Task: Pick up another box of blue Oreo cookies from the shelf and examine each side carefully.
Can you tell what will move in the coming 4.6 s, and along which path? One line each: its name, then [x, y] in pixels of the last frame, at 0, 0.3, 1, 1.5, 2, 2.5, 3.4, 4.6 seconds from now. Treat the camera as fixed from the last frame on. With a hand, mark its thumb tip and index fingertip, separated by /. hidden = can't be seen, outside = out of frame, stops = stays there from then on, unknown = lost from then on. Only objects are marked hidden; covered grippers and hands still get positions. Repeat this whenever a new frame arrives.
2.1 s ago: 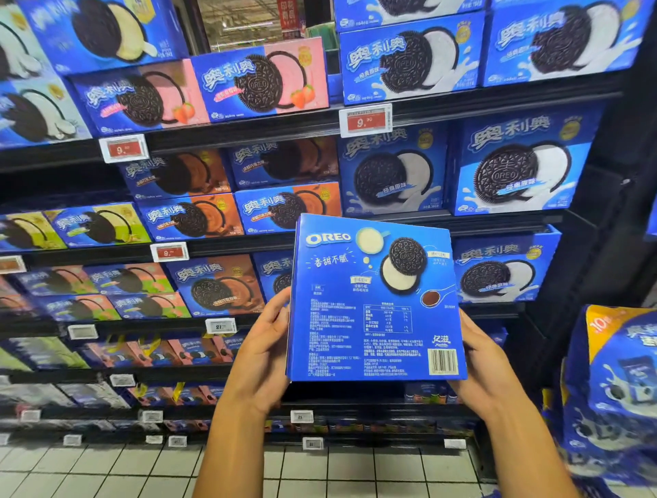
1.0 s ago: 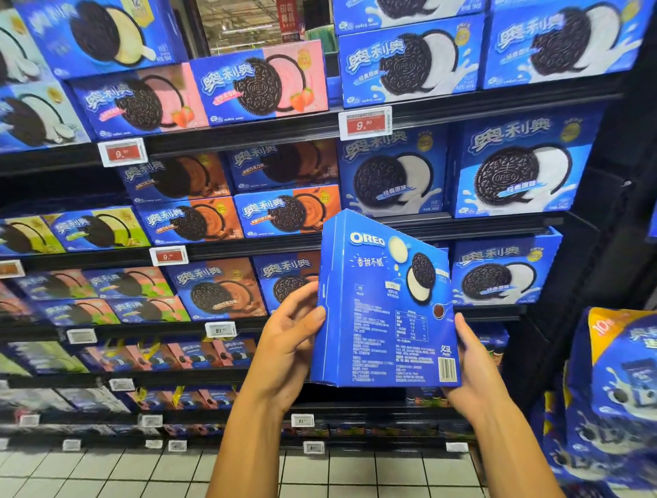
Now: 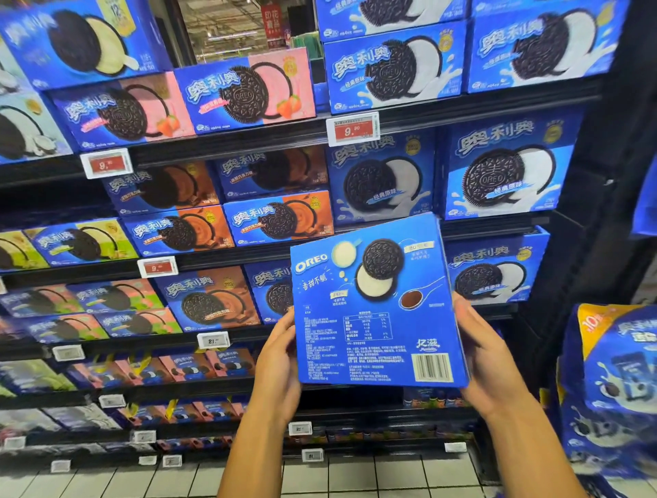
blue Oreo cookie box: [377, 303] [368, 300] [348, 322] [370, 309] [370, 301] [366, 304] [342, 315] [375, 301]
left hand: [297, 324]/[307, 310] [353, 302]/[350, 284] [292, 310]/[320, 300] [288, 296]/[326, 291] [282, 303]/[290, 278] [274, 306]/[286, 286] [271, 324]/[288, 312] [323, 304]/[328, 284]
right hand: [453, 302]/[426, 293] [413, 301]/[394, 283] [406, 312]/[406, 292] [454, 304]/[443, 277] [457, 301]/[454, 265] [463, 303]/[450, 266] [396, 327]/[398, 278] [449, 314]/[419, 306]

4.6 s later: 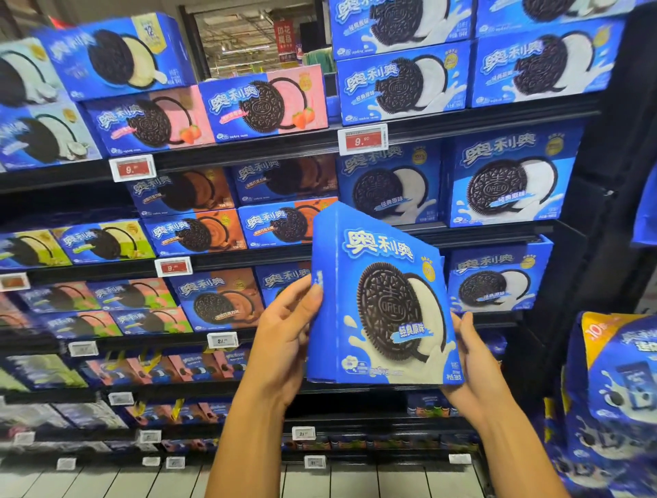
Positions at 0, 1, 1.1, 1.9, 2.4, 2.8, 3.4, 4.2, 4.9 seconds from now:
blue Oreo cookie box: [382, 300] [391, 310] [390, 311] [383, 313] [378, 305] [373, 311] [385, 329] [386, 340] [376, 331]
left hand: [334, 298]/[338, 281] [320, 305]/[331, 287] [309, 307]/[326, 288] [315, 330]/[319, 297] [293, 325]/[301, 297] [295, 321]/[308, 310] [297, 325]/[303, 304] [299, 335]/[307, 314] [289, 325]/[293, 298]
right hand: [452, 316]/[424, 308] [465, 313]/[444, 304] [469, 312]/[450, 301] [465, 311]/[450, 293] [457, 313]/[449, 288] [461, 307]/[448, 290] [470, 307]/[450, 293] [463, 316]/[439, 312] [459, 318]/[444, 300]

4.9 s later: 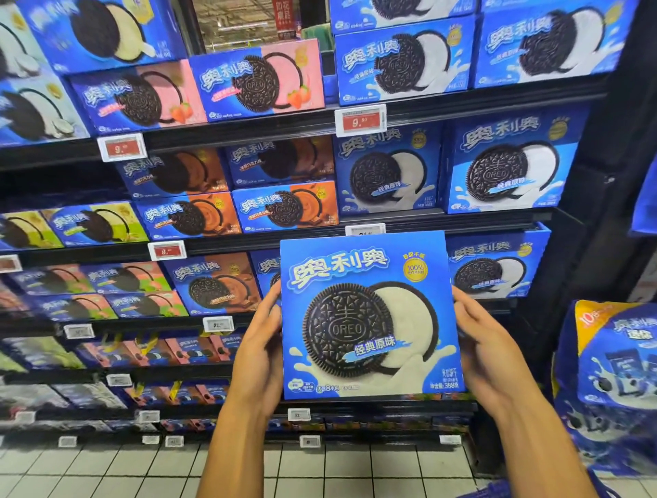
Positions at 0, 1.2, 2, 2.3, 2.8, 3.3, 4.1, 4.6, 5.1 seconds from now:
blue Oreo cookie box: [370, 316] [354, 305] [361, 290] [349, 291] [372, 248] [391, 197] [396, 178] stops
left hand: [282, 310]/[286, 283] [315, 308]/[323, 296] [276, 276]/[285, 254] [274, 278]/[281, 263] [320, 253]/[318, 230] [342, 205]/[338, 184] [346, 179]/[339, 173] [344, 183]/[333, 180] [344, 185]/[331, 182]
right hand: [453, 304]/[439, 287] [374, 307]/[377, 273] [443, 299]/[429, 278] [425, 297]/[417, 279] [422, 253]/[432, 242] [438, 192]/[447, 187] [440, 174]/[448, 171] [432, 177]/[448, 167] [430, 183]/[449, 166]

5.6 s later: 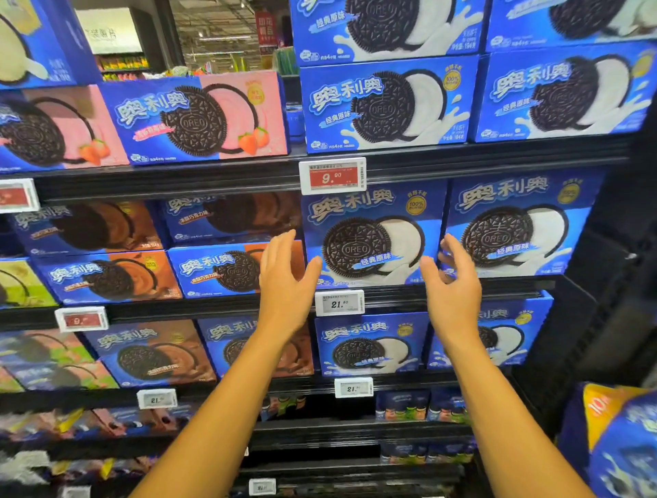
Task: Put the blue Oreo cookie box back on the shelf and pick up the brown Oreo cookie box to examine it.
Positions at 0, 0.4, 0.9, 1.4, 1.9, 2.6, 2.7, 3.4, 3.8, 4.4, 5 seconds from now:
blue Oreo cookie box: [371, 344] [371, 344] [372, 344] [378, 357] [367, 351] [274, 381] [256, 379] [135, 431] [109, 454] [127, 452] [113, 457]
left hand: [315, 258]/[292, 231] [294, 335]/[290, 314] [325, 344]/[318, 324] [327, 373]/[325, 346] [292, 363]/[289, 332] [181, 391]/[168, 362] [160, 391]/[148, 366] [27, 441]/[74, 411] [8, 464]/[48, 429] [12, 449]/[42, 428] [14, 450]/[21, 453]
right hand: [426, 259]/[443, 237] [451, 328]/[453, 313] [424, 336]/[432, 316] [417, 363]/[433, 346] [419, 339]/[435, 323] [356, 332]/[344, 316] [334, 351]/[321, 331] [225, 423]/[240, 381] [205, 443]/[212, 407] [228, 419]/[218, 398] [200, 423]/[193, 414]

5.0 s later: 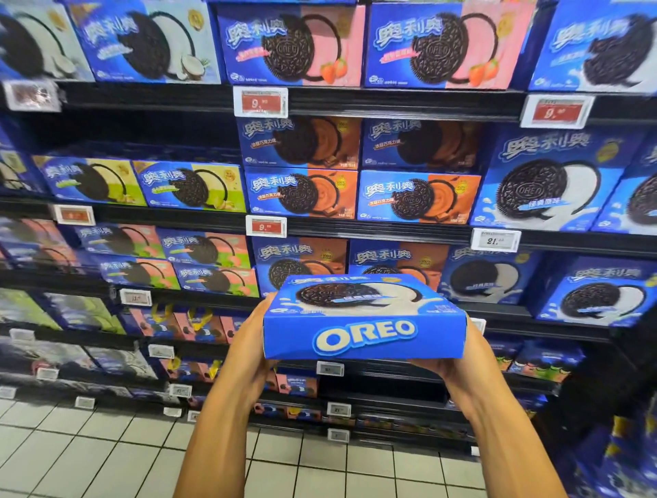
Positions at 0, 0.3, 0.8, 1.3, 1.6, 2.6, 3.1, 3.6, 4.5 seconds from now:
blue Oreo cookie box: [364, 315] [358, 312] [353, 309] [353, 293] [352, 283] [354, 284] [357, 306] [355, 295] [341, 287]
left hand: [281, 301]/[295, 301] [274, 298]/[283, 285] [272, 310]/[283, 288] [293, 311]/[284, 279] [283, 309]/[278, 285] [282, 307]/[272, 281] [294, 309]/[289, 282] [318, 293]/[311, 261] [311, 282]/[291, 242]
right hand: [430, 302]/[410, 298] [434, 306]/[419, 289] [418, 313]/[422, 281] [407, 319]/[408, 281] [409, 312]/[409, 299] [408, 310]/[410, 288] [426, 303]/[428, 274] [405, 305]/[387, 310] [382, 292]/[368, 289]

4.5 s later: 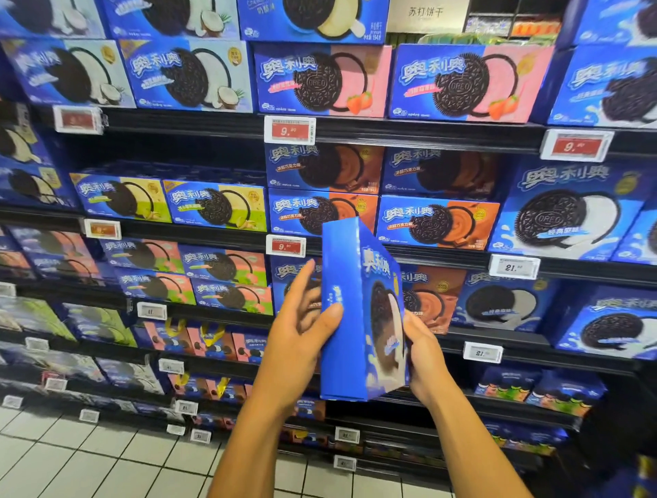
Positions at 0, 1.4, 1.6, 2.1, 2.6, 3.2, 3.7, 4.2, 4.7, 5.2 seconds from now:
blue Oreo cookie box: [363, 310] [356, 317] [360, 313] [369, 311] [375, 304] [379, 302] [393, 289] [377, 288] [365, 301] [367, 310]
left hand: [339, 306]/[320, 266] [339, 323]/[345, 314] [320, 324]/[324, 310] [312, 297]/[307, 280] [296, 273]/[308, 274] [297, 268]/[311, 276] [352, 274]/[354, 268] [349, 283]/[367, 267] [291, 300]/[318, 296] [234, 448]/[270, 423]
right hand: [401, 316]/[386, 312] [349, 332]/[373, 277] [379, 319]/[394, 271] [442, 306]/[418, 293] [444, 304]/[420, 292] [448, 288]/[421, 284] [422, 284]/[426, 269] [375, 312]/[385, 266] [451, 298]/[469, 274] unknown

